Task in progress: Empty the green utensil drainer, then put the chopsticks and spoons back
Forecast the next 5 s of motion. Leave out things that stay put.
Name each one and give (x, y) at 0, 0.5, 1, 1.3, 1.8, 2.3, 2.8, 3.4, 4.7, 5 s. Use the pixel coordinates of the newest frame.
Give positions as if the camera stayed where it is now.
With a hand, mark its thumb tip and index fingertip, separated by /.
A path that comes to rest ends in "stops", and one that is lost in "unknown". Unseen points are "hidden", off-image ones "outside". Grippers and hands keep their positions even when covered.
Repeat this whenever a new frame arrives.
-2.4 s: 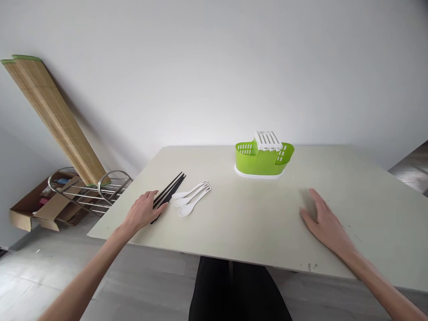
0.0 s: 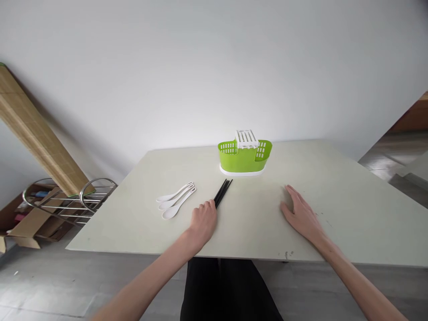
pair of black chopsticks: (219, 197) (211, 206) stops
pair of black chopsticks: (219, 198) (214, 205) stops
white soup spoon: (178, 205) (178, 205) (183, 189) (201, 192) (214, 194) (247, 200) (267, 200) (259, 202) stops
white soup spoon: (174, 194) (174, 194) (184, 187) (201, 190) (224, 190) (252, 197) (272, 199) (270, 202) (277, 200) (279, 200)
white soup spoon: (175, 200) (175, 200) (184, 188) (201, 191) (219, 191) (250, 199) (270, 199) (266, 202) (270, 200) (272, 200)
left hand: (209, 214)/(211, 213) (182, 202)/(178, 193) (177, 196)/(182, 196) (196, 193)/(201, 196) (239, 209)/(238, 218) (225, 195)/(239, 189) (201, 197)/(202, 192) (197, 200)/(199, 195) (197, 201)/(200, 196) (200, 201)/(202, 199)
right hand: (284, 201)/(285, 186) (283, 202)/(285, 186) (283, 202)/(284, 188) (263, 201)/(259, 191) (233, 222)/(251, 224) (251, 211)/(265, 218) (276, 211)/(279, 217) (268, 207)/(277, 216) (275, 205)/(282, 209) (284, 205)/(288, 208)

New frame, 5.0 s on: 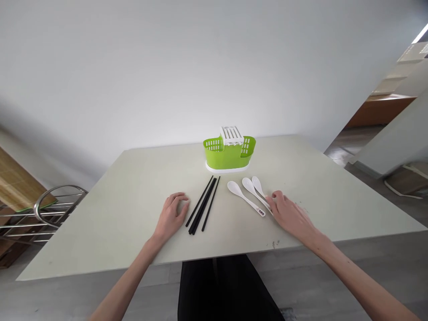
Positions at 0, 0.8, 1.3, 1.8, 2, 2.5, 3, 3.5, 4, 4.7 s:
pair of black chopsticks: (201, 204) (201, 204) (201, 203) (196, 202) (197, 203) (201, 203) (199, 195) (193, 198) (183, 167) (172, 163)
left hand: (187, 204)/(189, 202) (209, 198)/(204, 198) (210, 197)/(205, 200) (198, 195)/(197, 201) (202, 196)/(199, 202) (203, 198)/(200, 198) (199, 196)/(196, 199) (194, 196)/(192, 201) (187, 169)/(182, 174) (179, 166)/(174, 170)
right hand: (269, 200)/(272, 203) (283, 192)/(285, 190) (283, 190)/(284, 189) (282, 191)/(282, 189) stops

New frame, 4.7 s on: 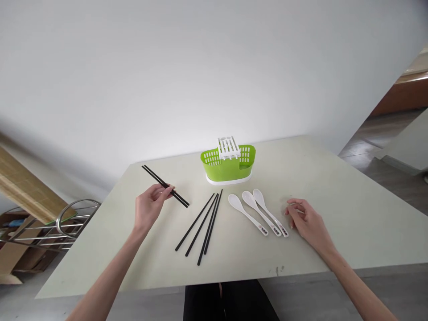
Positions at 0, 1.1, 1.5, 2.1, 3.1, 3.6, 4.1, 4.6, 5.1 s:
pair of black chopsticks: (166, 185) (178, 130) (212, 144) (214, 145) (216, 152) stops
pair of black chopsticks: (199, 223) (199, 223) (199, 223) (199, 223) (199, 223) (197, 219) (185, 217) (187, 208) (197, 249)
left hand: (174, 187)/(171, 189) (184, 127)/(181, 134) (215, 143)/(213, 143) (213, 147)/(210, 144) (200, 165)/(200, 159) (200, 220)/(199, 216) (183, 217)/(188, 221) (195, 211)/(193, 207) (204, 244)/(203, 234)
right hand: (288, 205)/(287, 205) (289, 193)/(284, 196) (283, 198)/(280, 200) (282, 198)/(280, 200) (284, 199)/(283, 201) (284, 199)/(283, 202) (284, 199)/(284, 202) (272, 214)/(269, 213) (225, 264)/(215, 266)

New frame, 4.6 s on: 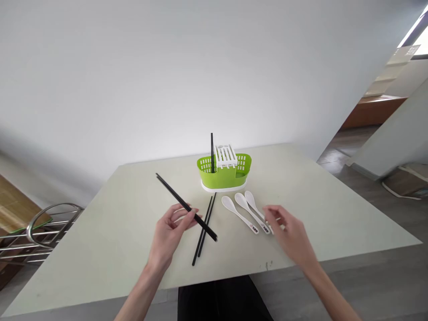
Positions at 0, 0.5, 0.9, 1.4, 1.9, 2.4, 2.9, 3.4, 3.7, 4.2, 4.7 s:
pair of black chopsticks: (187, 208) (199, 244) (190, 281) (195, 266) (168, 164) (203, 153) stops
pair of black chopsticks: (205, 228) (205, 228) (205, 228) (205, 228) (205, 228) (205, 228) (205, 228) (205, 228) (205, 228) (205, 228) (193, 219)
left hand: (194, 211)/(191, 208) (203, 241)/(201, 234) (199, 272)/(197, 259) (193, 255)/(195, 257) (174, 164)/(172, 169) (208, 154)/(201, 158) (211, 156)/(204, 158) (209, 154)/(204, 156) (193, 150)/(189, 150) (204, 215)/(200, 215) (190, 219)/(194, 225)
right hand: (263, 213)/(261, 213) (223, 259)/(212, 264) (229, 300)/(220, 314) (240, 284)/(231, 298) (259, 210)/(252, 205) (269, 208)/(266, 205) (269, 208)/(265, 209) (270, 208)/(266, 209) stops

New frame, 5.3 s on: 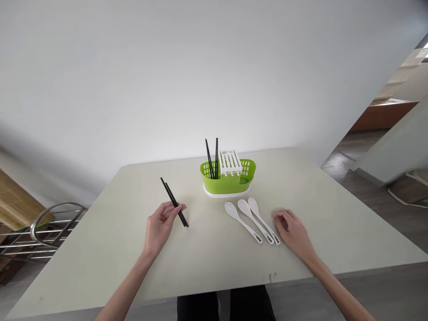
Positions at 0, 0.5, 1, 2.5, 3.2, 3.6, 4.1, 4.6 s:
pair of black chopsticks: (175, 203) (180, 215) (201, 217) (203, 159) stops
white soup spoon: (243, 223) (243, 223) (243, 223) (243, 223) (243, 223) (233, 210) (214, 203) (212, 152)
left hand: (181, 207)/(179, 206) (183, 215)/(182, 215) (202, 214)/(204, 215) (207, 159)/(202, 161) (172, 199)/(174, 203) (173, 203)/(176, 207) stops
right hand: (277, 220)/(274, 219) (275, 221)/(272, 220) (221, 237)/(213, 244) (284, 214)/(281, 211) (250, 211)/(245, 207) (228, 212)/(227, 203) (207, 185)/(210, 182) (204, 136)/(208, 139)

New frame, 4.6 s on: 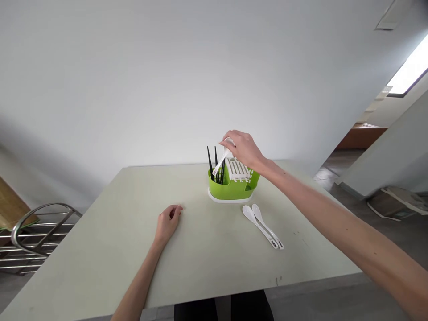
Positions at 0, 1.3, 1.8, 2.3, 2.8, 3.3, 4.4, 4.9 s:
white soup spoon: (224, 157) (211, 172) stops
white soup spoon: (267, 227) (267, 227) (267, 227) (271, 223) (285, 223) (267, 183) (204, 162) (200, 173)
right hand: (220, 142)/(222, 145) (220, 177)/(218, 170) (267, 211)/(265, 209) (260, 208)/(254, 207) (277, 205)/(275, 207) (268, 162)/(264, 159) (217, 151)/(210, 146) (214, 170)/(207, 166)

